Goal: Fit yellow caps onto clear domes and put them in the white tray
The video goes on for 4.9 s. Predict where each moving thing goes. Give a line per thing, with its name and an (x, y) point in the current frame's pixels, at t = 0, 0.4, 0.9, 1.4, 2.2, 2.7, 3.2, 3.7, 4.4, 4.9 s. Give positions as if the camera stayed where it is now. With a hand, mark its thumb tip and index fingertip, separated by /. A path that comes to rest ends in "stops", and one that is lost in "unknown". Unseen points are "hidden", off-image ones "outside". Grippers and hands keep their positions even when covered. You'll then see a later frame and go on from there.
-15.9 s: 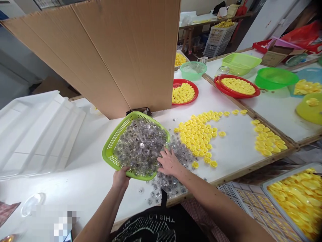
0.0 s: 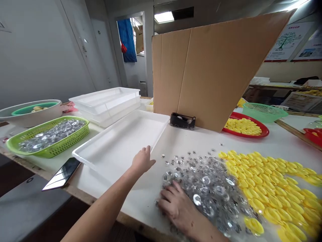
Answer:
white plastic tray: (125, 143) (122, 147) (124, 151) (139, 148) stops
heap of clear domes: (206, 188) (208, 188) (207, 192) (212, 192) (208, 183) (201, 173) stops
yellow cap: (254, 226) (254, 226) (254, 226) (254, 226) (245, 213) (210, 210) (186, 190) (189, 192) (187, 190) (187, 190)
clear dome: hidden hidden hidden hidden hidden hidden (202, 216) (193, 191) (190, 191) (188, 190)
left hand: (153, 158)/(151, 149) (136, 168)/(141, 161) (141, 174)/(146, 166) (161, 180)/(165, 161) (209, 205)/(217, 196) (209, 200)/(211, 201) (187, 187)/(186, 185) (188, 189)/(191, 185) (189, 191)/(189, 184) (189, 192)/(190, 183)
right hand: (165, 205)/(162, 205) (170, 174)/(167, 172) (172, 177)/(171, 170) (200, 190)/(195, 191) (250, 220)/(243, 207) (215, 215)/(213, 207) (204, 221)/(202, 224) (194, 191)/(191, 186) (192, 196)/(189, 186) (192, 194)/(187, 186)

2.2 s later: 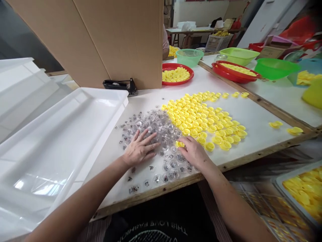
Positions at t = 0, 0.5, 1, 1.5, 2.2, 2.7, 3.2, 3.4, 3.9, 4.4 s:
heap of clear domes: (155, 138) (148, 133) stops
yellow cap: (180, 144) (151, 161) (130, 158) (132, 158) (129, 158) (128, 158) (129, 156) (131, 158) (58, 175) (56, 198)
clear dome: hidden hidden (151, 167) (131, 157) (128, 158) (127, 158) (128, 158) (130, 160) (57, 176) (55, 199)
left hand: (155, 155)/(161, 144) (145, 156)/(152, 153) (127, 156)/(130, 153) (128, 157)/(134, 150) (127, 159)/(131, 151) (127, 160)/(131, 150) (129, 159)/(131, 154) (132, 159)/(134, 155) (63, 177)/(66, 170) unknown
right hand: (182, 147)/(178, 141) (153, 163)/(151, 158) (154, 168)/(152, 172) (134, 155)/(132, 152) (133, 160)/(128, 154) (133, 159)/(127, 155) (133, 160)/(133, 153) (134, 160)/(135, 157) (152, 151)/(153, 140) (162, 155)/(163, 154)

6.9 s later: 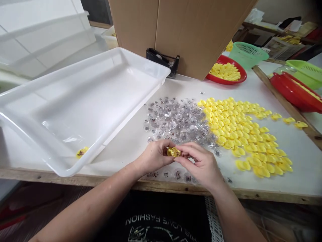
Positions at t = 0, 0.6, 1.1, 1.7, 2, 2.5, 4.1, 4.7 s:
yellow cap: (174, 152) (174, 149) (175, 152) (176, 151) (176, 150) (175, 149) (85, 130) (73, 150)
clear dome: (176, 153) (176, 150) (178, 153) (179, 150) (178, 149) (176, 149) (85, 132) (71, 149)
left hand: (177, 159)/(177, 153) (179, 158)/(180, 148) (179, 159)/(183, 152) (176, 156)/(183, 147) (174, 157)/(183, 146) (170, 157)/(180, 144) (82, 133)/(87, 129) unknown

